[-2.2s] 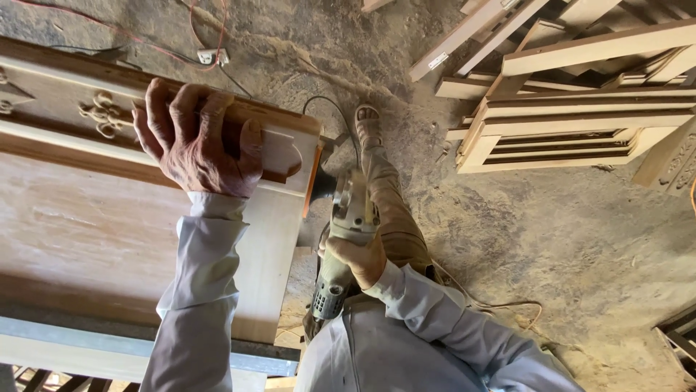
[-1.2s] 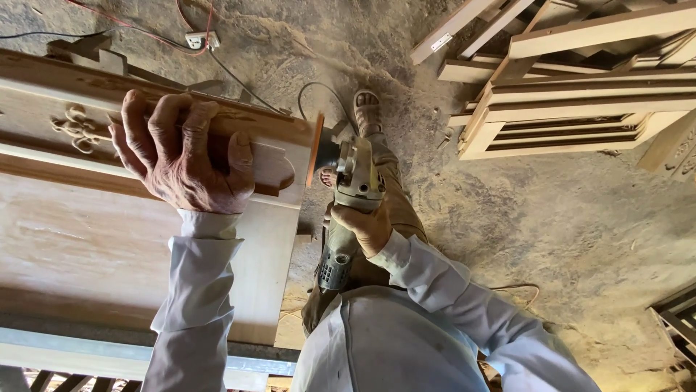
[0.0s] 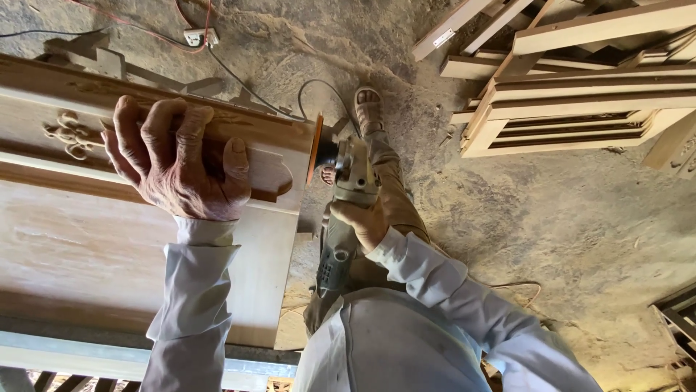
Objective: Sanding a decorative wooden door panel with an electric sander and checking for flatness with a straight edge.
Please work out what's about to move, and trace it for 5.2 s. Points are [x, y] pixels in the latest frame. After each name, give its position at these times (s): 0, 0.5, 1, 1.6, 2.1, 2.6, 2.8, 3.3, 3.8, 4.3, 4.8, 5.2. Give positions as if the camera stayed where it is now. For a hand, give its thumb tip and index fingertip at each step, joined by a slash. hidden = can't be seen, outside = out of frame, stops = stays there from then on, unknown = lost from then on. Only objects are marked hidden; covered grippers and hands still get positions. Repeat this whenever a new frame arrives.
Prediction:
angle grinder with sanding disc: [348, 209] [349, 212] [343, 246] [350, 212] [341, 243] [350, 208] [352, 203] [352, 211] [353, 215] [343, 227] [349, 233] [348, 245]
left hand: [236, 141]/[211, 114] [236, 141]/[209, 111] [234, 140]/[209, 115] [235, 138]/[209, 109] [233, 139]/[207, 111] [232, 140]/[207, 111] [229, 141]/[205, 111] [232, 141]/[207, 110] [233, 142]/[207, 114] [230, 139]/[205, 112] [346, 306]/[322, 284] [355, 301]/[337, 284]
right hand: [332, 207]/[327, 193] [335, 213]/[325, 182] [326, 258]/[323, 257] [334, 214]/[336, 182] [324, 249]/[324, 226] [332, 204]/[327, 174] [333, 200]/[353, 136] [336, 214]/[325, 179] [335, 218]/[337, 173] [330, 228]/[324, 196] [336, 223]/[340, 205] [334, 252]/[326, 257]

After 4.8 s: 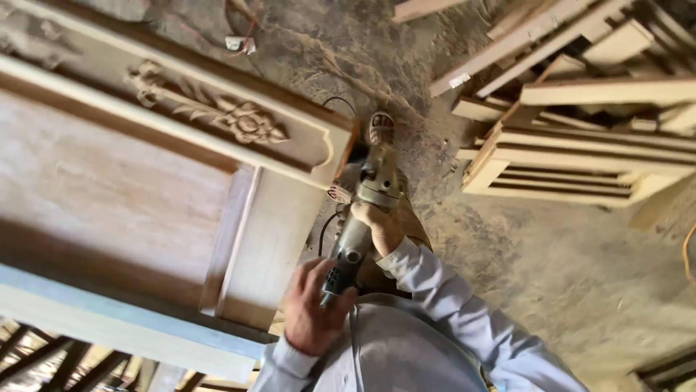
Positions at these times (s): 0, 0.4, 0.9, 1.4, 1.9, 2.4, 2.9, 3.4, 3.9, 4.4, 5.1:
angle grinder with sanding disc: [364, 218] [360, 231] [359, 231] [374, 217] [367, 211] [372, 203] [357, 235] [368, 224] [373, 215] [368, 212] [367, 202]
left hand: [352, 286]/[333, 261] [359, 286]/[342, 271] [359, 293]/[340, 271] [374, 278]/[354, 255] [366, 268]/[351, 228] [375, 256]/[356, 225] [363, 288]/[342, 259] [366, 282]/[350, 259] [371, 278]/[352, 237] [372, 270]/[354, 247] [375, 252]/[356, 219]
right hand: [354, 207]/[359, 192] [348, 234]/[338, 240] [353, 232]/[345, 234] [366, 216]/[360, 211] [355, 212]/[348, 210] [352, 198]/[340, 207] [348, 232]/[340, 233] [359, 223]/[352, 218] [363, 216]/[357, 209] [348, 216]/[340, 224] [350, 198]/[344, 199]

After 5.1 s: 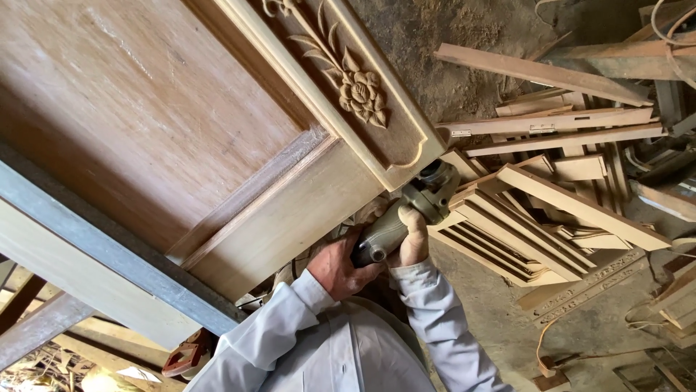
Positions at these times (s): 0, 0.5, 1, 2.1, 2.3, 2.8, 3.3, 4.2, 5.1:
angle grinder with sanding disc: [400, 217] [407, 226] [391, 221] [498, 344] [500, 333] [348, 340] [506, 287] outside [125, 36]
long gray metal straight edge: [104, 240] [104, 240] [104, 240] [104, 240] [104, 240] [104, 240] [104, 240] outside outside
left hand: [385, 265]/[373, 226] [382, 280]/[367, 242] [376, 266]/[361, 227] [379, 360]/[401, 340] [329, 378]/[347, 364] [351, 388]/[282, 330] [272, 274]/[256, 255] [136, 342]/[108, 314] outside
right hand: [395, 208]/[383, 206] [404, 226]/[390, 222] [391, 209]/[378, 207] [520, 316]/[494, 287] [515, 317]/[496, 290] [368, 293]/[363, 245] [469, 257]/[497, 225] [301, 14]/outside [173, 53]/outside

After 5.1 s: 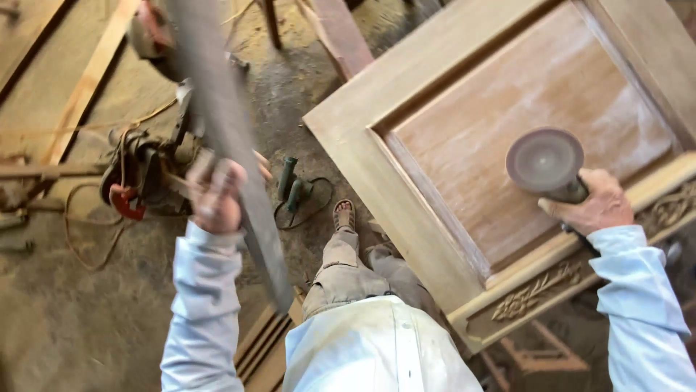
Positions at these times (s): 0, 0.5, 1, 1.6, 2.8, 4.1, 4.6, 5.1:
angle grinder with sanding disc: [560, 191] [575, 195] [575, 195] [575, 195] hidden hidden hidden hidden
long gray metal straight edge: [217, 109] [203, 93] [298, 203] [353, 206] [360, 232] [366, 225] [366, 218] [358, 216]
left hand: [236, 169]/[235, 173] [238, 134]/[251, 117] [330, 224]/[336, 225] [361, 211]/[361, 210] [376, 221]/[370, 218] [368, 228]/[362, 232] [368, 228]/[365, 228] [349, 229]/[356, 218]
right hand: [540, 203]/[582, 199] [494, 275]/[515, 265] [416, 355]/[440, 354] [465, 341]/[479, 346] [464, 357]/[477, 353] [499, 359]/[482, 332] [502, 361]/[483, 330] [499, 360]/[487, 338]

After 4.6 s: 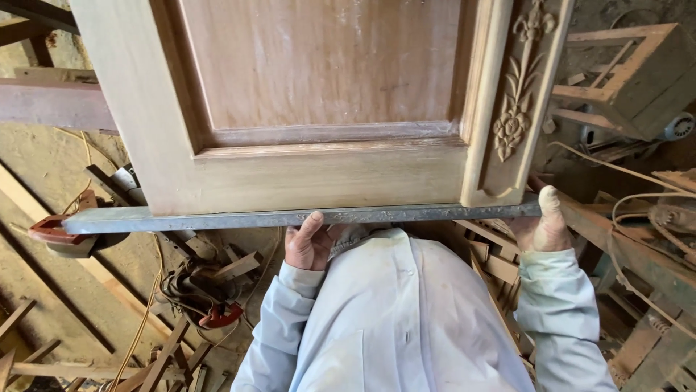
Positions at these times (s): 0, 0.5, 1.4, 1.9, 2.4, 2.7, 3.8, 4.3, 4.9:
left hand: [320, 215]/[319, 216] [319, 219]/[315, 201] [317, 218]/[313, 204] [318, 217]/[316, 203] [312, 222]/[310, 207] [313, 222]/[311, 205] [309, 222]/[306, 205] [315, 213]/[309, 193] [313, 215]/[309, 198]
right hand: [551, 188]/[513, 164] [549, 184]/[523, 166] [536, 189]/[529, 175] [546, 185]/[531, 173] [554, 183]/[534, 169] [553, 189]/[534, 176] [555, 185]/[533, 171] [543, 176]/[524, 169] [535, 160]/[512, 162]

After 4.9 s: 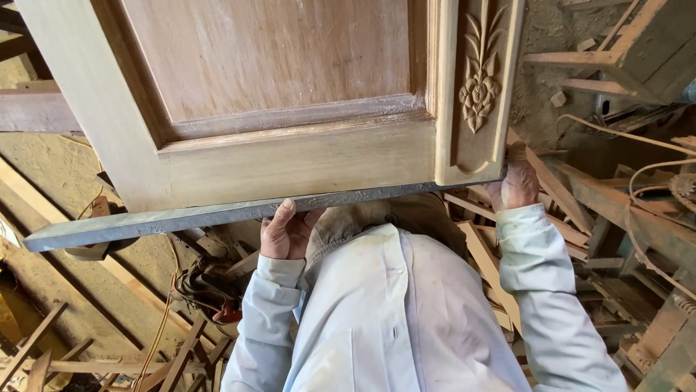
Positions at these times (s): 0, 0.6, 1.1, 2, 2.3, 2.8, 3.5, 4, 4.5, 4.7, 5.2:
long gray metal straight edge: [266, 208] [269, 209] [281, 203] [284, 203] [288, 207] [290, 209] [291, 210] [290, 206] [289, 256] [280, 241] outside
left hand: [292, 207]/[288, 190] [290, 209]/[288, 194] [289, 202]/[287, 184] [288, 202]/[287, 183] [287, 213]/[286, 195] [287, 216]/[286, 198] [287, 214]/[289, 198] [283, 207]/[293, 190] [269, 259]/[281, 237] [191, 240]/[211, 197] outside
right hand: [518, 134]/[497, 139] [520, 138]/[494, 141] [521, 136]/[499, 141] [531, 141]/[506, 147] [524, 139]/[506, 140] [547, 149]/[516, 151] [529, 158]/[524, 161] [546, 151]/[524, 163] [542, 221]/[507, 210] [568, 209]/[585, 169] [373, 235]/[363, 205]

